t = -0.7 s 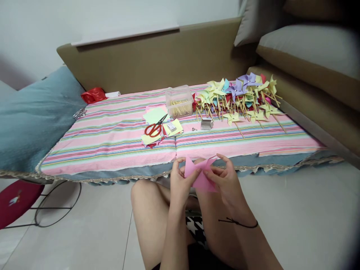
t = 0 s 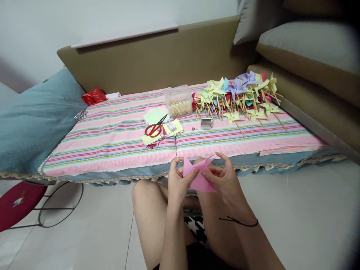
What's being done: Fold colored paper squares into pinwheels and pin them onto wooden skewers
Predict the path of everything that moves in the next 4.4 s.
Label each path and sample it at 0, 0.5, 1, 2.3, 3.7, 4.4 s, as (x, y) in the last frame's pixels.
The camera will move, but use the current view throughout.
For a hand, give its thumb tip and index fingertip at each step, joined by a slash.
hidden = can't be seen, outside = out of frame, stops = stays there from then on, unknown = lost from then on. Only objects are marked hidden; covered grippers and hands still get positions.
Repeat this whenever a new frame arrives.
pink paper pinwheel: (200, 175) (201, 175) (200, 170) (194, 166) (196, 163) (196, 163)
left hand: (200, 169)/(185, 162) (202, 171)/(187, 161) (202, 168)/(185, 162) (189, 163)/(173, 166) (195, 164)/(179, 166) (196, 164)/(179, 163)
right hand: (204, 171)/(215, 154) (204, 171)/(215, 155) (204, 169)/(217, 153) (207, 167)/(206, 165) (205, 167)/(199, 165) (204, 169)/(200, 165)

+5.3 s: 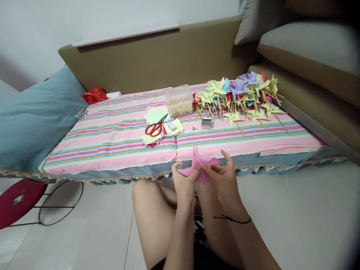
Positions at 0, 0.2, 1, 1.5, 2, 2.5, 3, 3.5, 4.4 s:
pink paper pinwheel: (200, 166) (202, 167) (200, 173) (199, 173) (198, 174) (187, 165) (188, 165) (190, 164) (190, 161)
left hand: (200, 165)/(182, 164) (204, 169)/(185, 161) (199, 171)/(184, 160) (199, 172)/(184, 160) (200, 173)/(183, 165) (183, 164)/(172, 165) (186, 163)/(175, 169) (191, 164)/(180, 169) (192, 163)/(181, 169)
right hand: (204, 166)/(221, 151) (206, 165)/(220, 152) (202, 171)/(214, 154) (202, 171)/(213, 153) (202, 171)/(213, 153) (211, 162)/(202, 163) (204, 166)/(205, 166) (199, 169)/(197, 169) (198, 165)/(193, 164)

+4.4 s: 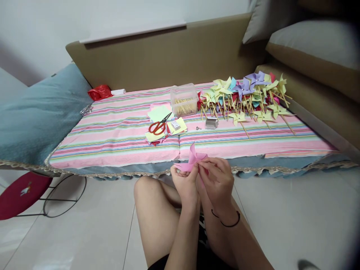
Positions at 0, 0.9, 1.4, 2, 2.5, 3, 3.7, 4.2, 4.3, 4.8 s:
pink paper pinwheel: (193, 160) (190, 162) (202, 164) (203, 167) (198, 170) (195, 169) (180, 154) (181, 152) (182, 152) (182, 155)
left hand: (196, 162)/(184, 167) (190, 162)/(176, 162) (202, 164)/(185, 163) (204, 170)/(186, 160) (197, 169)/(183, 161) (195, 166)/(180, 160) (179, 150)/(167, 154) (180, 149)/(168, 153) (180, 150)/(168, 153) (180, 154)/(166, 157)
right hand: (202, 164)/(198, 163) (207, 164)/(219, 152) (206, 163)/(222, 153) (205, 165)/(217, 154) (200, 169)/(210, 154) (195, 166)/(204, 151) (195, 136)/(193, 129) (202, 131)/(202, 131) (204, 132)/(205, 131) (199, 128)/(198, 129)

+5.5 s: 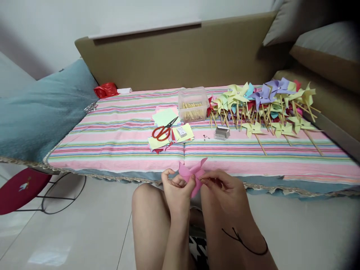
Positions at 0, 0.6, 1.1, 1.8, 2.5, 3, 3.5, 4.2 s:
pink paper pinwheel: (193, 175) (197, 183) (198, 183) (204, 187) (206, 193) (205, 187) (204, 192) (209, 213)
small metal pin: (200, 179) (203, 185) (204, 186) hidden hidden hidden hidden hidden
left hand: (193, 174)/(175, 174) (201, 183)/(178, 178) (201, 184)/(178, 178) (205, 187)/(181, 179) (208, 192)/(185, 178) (207, 189)/(186, 176) (206, 191)/(184, 175) (205, 206)/(196, 188)
right hand: (204, 180)/(201, 180) (206, 185)/(206, 187) (207, 187)/(206, 188) (211, 191)/(225, 174) (213, 190)/(229, 171) (213, 191)/(226, 168) (212, 192)/(226, 165) (226, 231)/(224, 246)

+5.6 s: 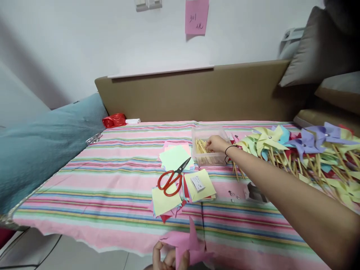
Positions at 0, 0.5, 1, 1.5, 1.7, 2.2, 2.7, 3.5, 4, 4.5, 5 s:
right hand: (204, 148)/(206, 147) (201, 145)/(204, 144) (237, 223)/(235, 234) outside unknown

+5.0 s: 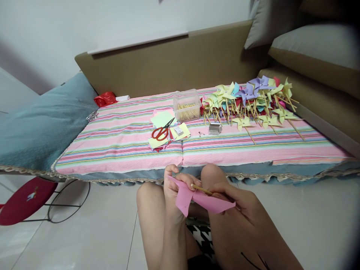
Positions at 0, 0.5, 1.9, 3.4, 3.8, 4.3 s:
right hand: (217, 197)/(204, 198) (217, 194)/(206, 191) (216, 193)/(203, 191) unknown

